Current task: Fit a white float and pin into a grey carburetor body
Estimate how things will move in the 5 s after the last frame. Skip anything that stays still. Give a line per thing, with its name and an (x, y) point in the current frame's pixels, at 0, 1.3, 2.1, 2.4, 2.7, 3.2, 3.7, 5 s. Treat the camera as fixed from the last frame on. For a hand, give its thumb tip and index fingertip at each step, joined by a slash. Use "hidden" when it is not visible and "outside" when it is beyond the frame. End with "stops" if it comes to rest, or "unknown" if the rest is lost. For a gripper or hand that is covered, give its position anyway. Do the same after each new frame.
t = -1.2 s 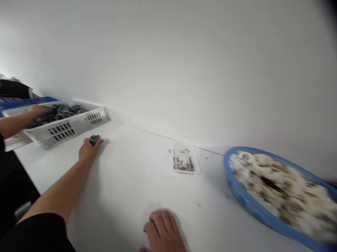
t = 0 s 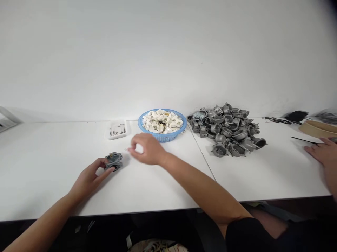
grey carburetor body: (114, 162) (151, 151) (150, 153) (150, 152) (152, 154) (152, 153) (153, 153) (154, 156)
white plastic float: (138, 148) (160, 136) (153, 150) (153, 150) (153, 149) (155, 146) (162, 146) (155, 149)
left hand: (112, 168)/(107, 165) (149, 159)/(147, 146) (150, 159)/(152, 148) (149, 157)/(152, 149) (149, 158)/(153, 151) (149, 157)/(153, 152) (149, 158)/(153, 151) (150, 160)/(154, 154)
right hand: (130, 150)/(134, 152) (162, 141)/(161, 140) (157, 153)/(155, 153) (156, 154)/(155, 155) (156, 153)/(155, 152) (156, 150)/(159, 147) (158, 148)/(163, 143) (157, 153)/(157, 147)

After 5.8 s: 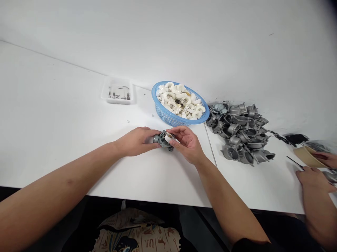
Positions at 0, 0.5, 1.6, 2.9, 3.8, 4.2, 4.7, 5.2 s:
white plastic float: (170, 138) (170, 139) (170, 137) (167, 135) (167, 137) (165, 136) (163, 138) (163, 139)
left hand: (161, 145)/(163, 139) (162, 145)/(163, 138) (161, 145)/(163, 140) (165, 151)/(155, 142) (165, 147)/(170, 133) (166, 142)/(166, 132) (165, 146)/(164, 135) (163, 148)/(164, 135)
right hand: (171, 142)/(172, 131) (170, 142)/(178, 119) (168, 145)/(169, 127) (169, 147)/(172, 133) (170, 144)/(171, 134) (167, 151)/(168, 132) (161, 158)/(163, 132) (162, 159)/(163, 136)

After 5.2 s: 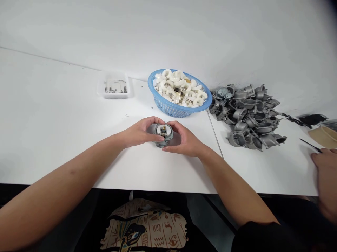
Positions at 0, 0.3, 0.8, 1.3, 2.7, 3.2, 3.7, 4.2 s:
grey carburetor body: (163, 135) (164, 135) (164, 134) (167, 129) (167, 129) (168, 127) (170, 128) (170, 129)
white plastic float: (164, 130) (166, 130) (166, 129) (169, 123) (169, 124) (169, 121) (171, 122) (172, 123)
small clear plastic tray of pins: (115, 85) (115, 85) (115, 85) (115, 85) (115, 85) (116, 86) (120, 87) (124, 89)
left hand: (164, 139)/(165, 126) (165, 138)/(165, 126) (161, 131)/(161, 120) (129, 110)/(131, 105) (133, 95)/(126, 94) (125, 99)/(122, 96) (126, 102)/(121, 98) (132, 102)/(126, 95)
right hand: (163, 150)/(164, 127) (164, 150)/(164, 129) (164, 149)/(165, 127) (165, 140)/(172, 120) (168, 139)/(173, 116) (171, 134)/(178, 113) (167, 141)/(175, 114) (168, 140)/(173, 115)

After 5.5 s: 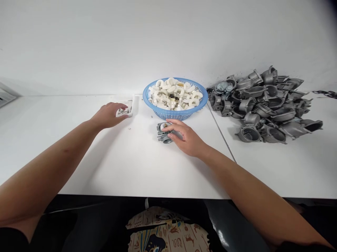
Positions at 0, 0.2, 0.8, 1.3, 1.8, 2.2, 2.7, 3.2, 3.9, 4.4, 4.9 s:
left hand: (128, 116)/(126, 109) (127, 119)/(125, 110) (136, 119)/(134, 110) (165, 133)/(165, 122) (165, 133)/(163, 125) (164, 133)/(161, 126) (164, 133)/(164, 123) (163, 133)/(165, 123) (163, 133)/(164, 124) (162, 131)/(166, 123) (161, 131)/(165, 126)
right hand: (170, 135)/(162, 131) (170, 135)/(164, 131) (170, 134)/(166, 131) (169, 134)/(171, 118) (168, 134)/(170, 120) (169, 132)/(165, 127) (167, 132)/(167, 124) (167, 132)/(168, 124) (166, 130)/(169, 122) (169, 131)/(168, 129) (169, 130)/(166, 129)

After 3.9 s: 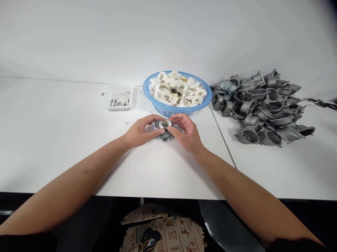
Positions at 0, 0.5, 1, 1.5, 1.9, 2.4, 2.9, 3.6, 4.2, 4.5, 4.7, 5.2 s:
white plastic float: (165, 125) (164, 125) (164, 124) (163, 125) (164, 124) (163, 123) (164, 124) (164, 124) (164, 123) (165, 122) (169, 117) (166, 116)
small clear plastic tray of pins: (119, 99) (119, 99) (119, 99) (119, 99) (119, 99) (119, 99) (116, 96) (126, 100) (123, 99) stops
left hand: (165, 131)/(165, 121) (164, 128)/(167, 120) (163, 128)/(166, 122) (162, 130)/(165, 122) (142, 106)/(141, 100) (129, 108)/(127, 105) (125, 110)/(121, 110) (128, 120)/(125, 118) (122, 115)/(123, 114) (116, 107)/(122, 107) (115, 105)/(122, 106) (123, 108)/(123, 108)
right hand: (168, 127)/(171, 119) (171, 129)/(170, 126) (171, 128)/(168, 127) (164, 140)/(167, 127) (164, 139)/(166, 127) (165, 138)/(167, 117) (165, 136)/(170, 113) (166, 137)/(164, 120) (165, 137)/(164, 119) (166, 135)/(167, 117) (169, 131)/(172, 114) (169, 129)/(169, 116)

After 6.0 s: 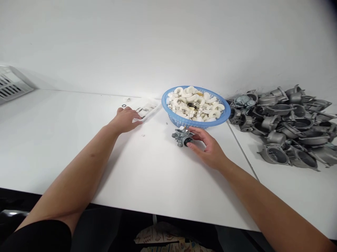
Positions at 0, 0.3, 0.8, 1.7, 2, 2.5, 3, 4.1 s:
grey carburetor body: (182, 137) (183, 138) (183, 138) (184, 137) (184, 138) (184, 137) (182, 140) (184, 147)
white plastic float: (183, 129) (184, 129) (184, 129) (185, 129) (185, 129) (185, 129) (185, 132) (184, 140)
small clear plastic tray of pins: (144, 110) (144, 110) (144, 111) (147, 115) (149, 116) (149, 114) (147, 116) (147, 116)
left hand: (142, 123)/(140, 122) (142, 123)/(141, 123) (145, 126)/(140, 124) (152, 133)/(142, 127) (153, 129)/(138, 127) (158, 126)/(139, 124) (177, 147)/(168, 138) (175, 148)/(171, 132)
right hand: (189, 143)/(188, 128) (189, 143)/(188, 128) (190, 144)/(188, 130) (190, 144)/(188, 130) (190, 144)/(188, 130) (190, 144)/(188, 129) (189, 147)/(187, 131) (192, 151)/(186, 138)

